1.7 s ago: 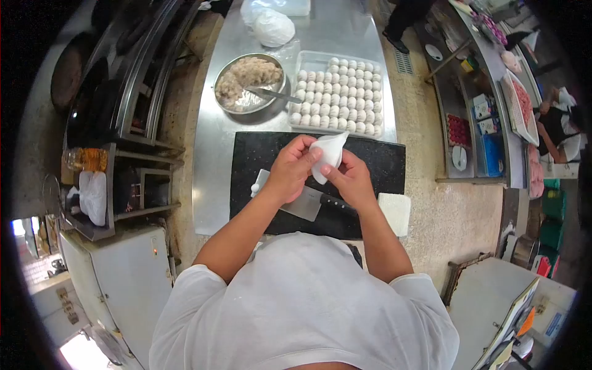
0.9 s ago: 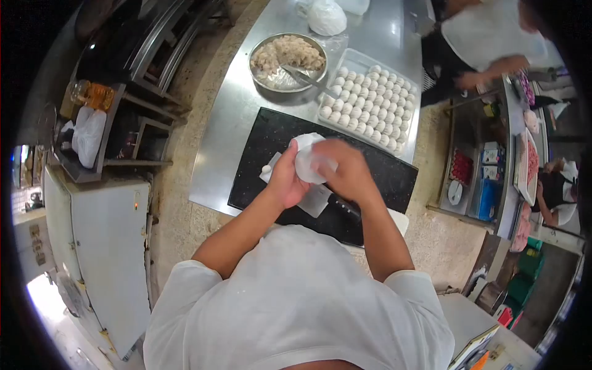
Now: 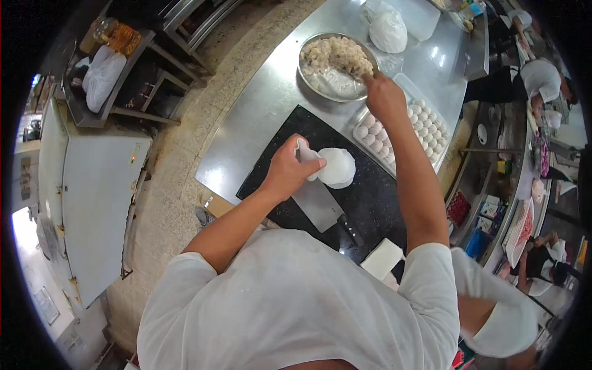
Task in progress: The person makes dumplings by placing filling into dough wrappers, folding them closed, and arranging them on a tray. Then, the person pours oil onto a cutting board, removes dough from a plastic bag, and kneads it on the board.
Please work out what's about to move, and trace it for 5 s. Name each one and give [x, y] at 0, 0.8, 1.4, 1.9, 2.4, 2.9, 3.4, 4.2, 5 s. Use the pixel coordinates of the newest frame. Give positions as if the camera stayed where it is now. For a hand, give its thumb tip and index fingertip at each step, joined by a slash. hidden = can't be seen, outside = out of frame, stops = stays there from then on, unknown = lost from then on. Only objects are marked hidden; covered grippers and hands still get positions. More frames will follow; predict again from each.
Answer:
metal filling spatula: [362, 76] [350, 85] [329, 108] [348, 83] [357, 88] [364, 97] [351, 114] [359, 101] [381, 132]
white dumpling wrapper: [307, 155] [294, 108] [304, 101] [296, 102] [300, 108] [303, 109] [313, 113] [304, 115] [337, 229]
left hand: [321, 161]/[309, 150] [282, 93]/[292, 92] [288, 84]/[304, 85] [279, 86]/[292, 84] [286, 92]/[297, 92] [288, 94]/[301, 93] [295, 95]/[312, 96] [287, 95]/[309, 96] [340, 251]/[350, 198]
right hand: [370, 83]/[367, 80] [375, 94]/[370, 92] [363, 118]/[357, 113] [371, 92]/[366, 90] [379, 91]/[376, 92] [391, 97]/[385, 96] [384, 120]/[379, 115] [374, 115]/[374, 111] [356, 268]/[385, 225]

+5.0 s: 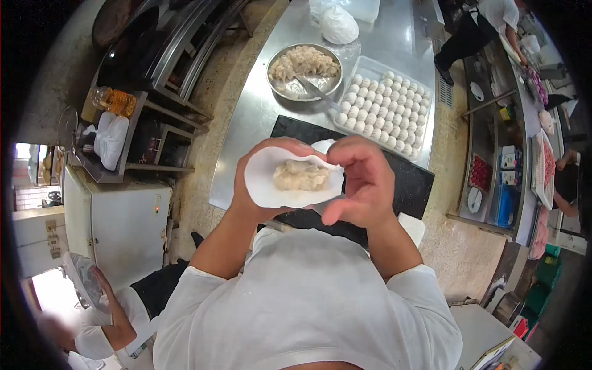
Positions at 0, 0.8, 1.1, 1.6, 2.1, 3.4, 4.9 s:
white dumpling wrapper: [292, 177] [309, 199] [306, 204] [319, 196] [334, 195] [344, 163] [381, 81]
left hand: [312, 204]/[299, 150] [326, 217]/[333, 192] [329, 221]/[331, 189] [325, 208]/[329, 183] [331, 205]/[334, 182] [335, 178]/[337, 144] [324, 160]/[328, 143]
right hand: [321, 208]/[333, 158] [334, 211]/[341, 200] [336, 210]/[345, 199] [336, 205]/[340, 194] [340, 196]/[347, 186] [350, 174]/[355, 165] [382, 79]/[377, 74]

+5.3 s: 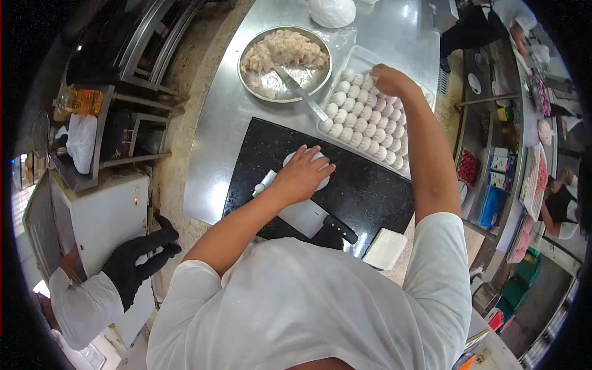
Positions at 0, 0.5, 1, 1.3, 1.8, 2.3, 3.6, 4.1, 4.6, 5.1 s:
metal filling spatula: [301, 92] [301, 92] [301, 92] [301, 92] [301, 92] [301, 92] [304, 66] [295, 74] [296, 85] [298, 98]
stack of round dough wrappers: [308, 171] [308, 171] [308, 171] [308, 171] [311, 193] [314, 206] [287, 160] stops
white dumpling wrapper: hidden hidden hidden hidden hidden hidden [280, 181] [257, 145] [252, 153] [260, 119]
left hand: [321, 177]/[333, 162] [325, 177]/[328, 173] [325, 172]/[329, 167] [325, 168]/[328, 164] [310, 183]/[319, 174] [301, 199]/[312, 193] [275, 181]/[278, 172] [248, 142]/[255, 132] [245, 147]/[250, 128] [239, 106]/[256, 101]
right hand: [382, 80]/[370, 71] [393, 183]/[390, 176] [362, 214]/[360, 209] [349, 222]/[346, 217] [327, 221]/[329, 219] [322, 208]/[328, 208] [307, 70]/[309, 69] [318, 76]/[310, 73] [322, 79]/[313, 80] [330, 97]/[321, 92]

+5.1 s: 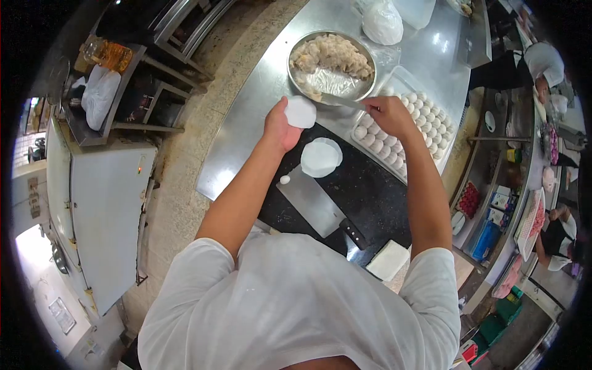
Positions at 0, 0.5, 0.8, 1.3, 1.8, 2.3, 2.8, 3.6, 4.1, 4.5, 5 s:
metal filling spatula: [340, 101] [334, 122] [350, 108] [336, 125] [362, 100] [353, 75] [346, 95] [329, 126] [347, 97] stops
white dumpling wrapper: [300, 112] [301, 118] [297, 115] [308, 121] [299, 116] [289, 120] [296, 119] [301, 118] [286, 128] [324, 198] [334, 275]
left hand: [283, 95]/[300, 94] [284, 96]/[304, 99] [276, 99]/[294, 97] [292, 97]/[316, 104] [278, 97]/[298, 97] [271, 101]/[291, 102] [278, 100]/[297, 100] [282, 97]/[305, 101] [254, 107]/[288, 101] [327, 243]/[328, 174] [344, 303]/[361, 255]
right hand: [372, 108]/[364, 101] [372, 136]/[365, 127] [374, 120]/[366, 112] [374, 132]/[366, 126] [378, 116]/[373, 108] [373, 83]/[369, 83] [368, 98]/[363, 96] [371, 135]/[362, 128] [335, 120]/[338, 112] [351, 207]/[370, 190] [352, 278]/[369, 275]

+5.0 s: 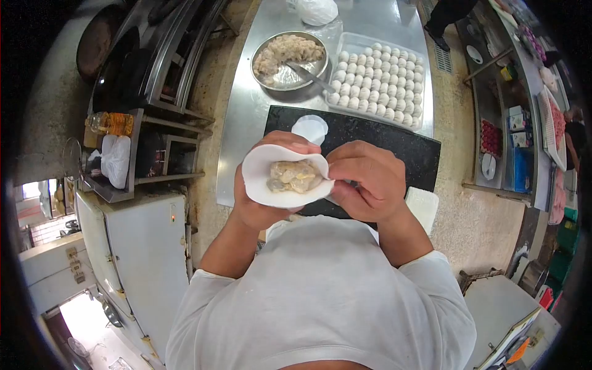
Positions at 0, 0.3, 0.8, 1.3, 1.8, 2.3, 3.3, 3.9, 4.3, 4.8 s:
white dumpling wrapper: [288, 176] [291, 185] [286, 173] [299, 167] [300, 164] [309, 159] [324, 134] [371, 80] [364, 43] [363, 45]
left hand: [312, 206]/[301, 144] [317, 211]/[311, 164] [310, 182]/[304, 154] [314, 179]/[308, 151] [311, 180]/[303, 144] [312, 168]/[306, 139] [312, 135]/[319, 107] [308, 128]/[305, 108] [308, 135]/[305, 118] [307, 135]/[305, 118]
right hand: [321, 185]/[328, 169] [317, 184]/[324, 170] [323, 180]/[325, 167] [318, 168]/[318, 156] [320, 169]/[318, 155] [315, 159]/[315, 143] [326, 148]/[323, 121] [374, 87]/[371, 73] [368, 42]/[361, 36] [359, 45]/[359, 37]

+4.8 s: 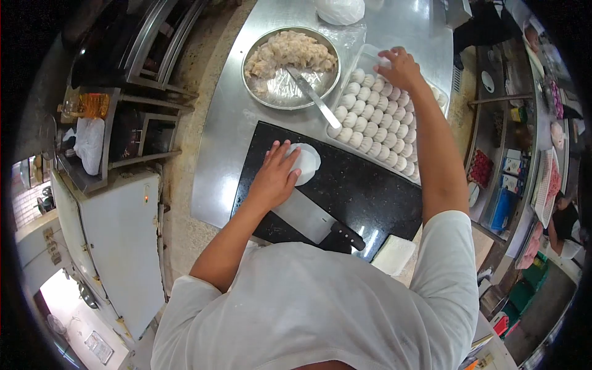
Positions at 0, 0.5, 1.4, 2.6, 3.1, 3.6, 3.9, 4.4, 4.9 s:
metal filling spatula: [314, 96] [314, 96] [314, 96] [302, 87] [290, 88] [298, 82] [299, 91] [301, 101] [300, 103]
stack of round dough wrappers: [302, 163] [302, 163] [321, 212] [331, 210] stops
white dumpling wrapper: hidden hidden hidden [242, 187] [249, 163] [253, 171] [243, 157] [250, 149] [245, 134]
left hand: [297, 169]/[297, 146] [294, 169]/[297, 149] [321, 228]/[328, 222] [250, 190]/[249, 172] [239, 158]/[248, 152] [251, 171]/[249, 162] [254, 162]/[247, 152] [252, 151]/[247, 141] [239, 125]/[246, 115]
right hand: [380, 64]/[382, 53] [378, 65]/[384, 50] [315, 215]/[324, 217] [316, 97]/[320, 94] [318, 83]/[316, 83] [336, 89]/[328, 86] [343, 94]/[329, 90] [339, 101]/[329, 95] [334, 105]/[326, 100]

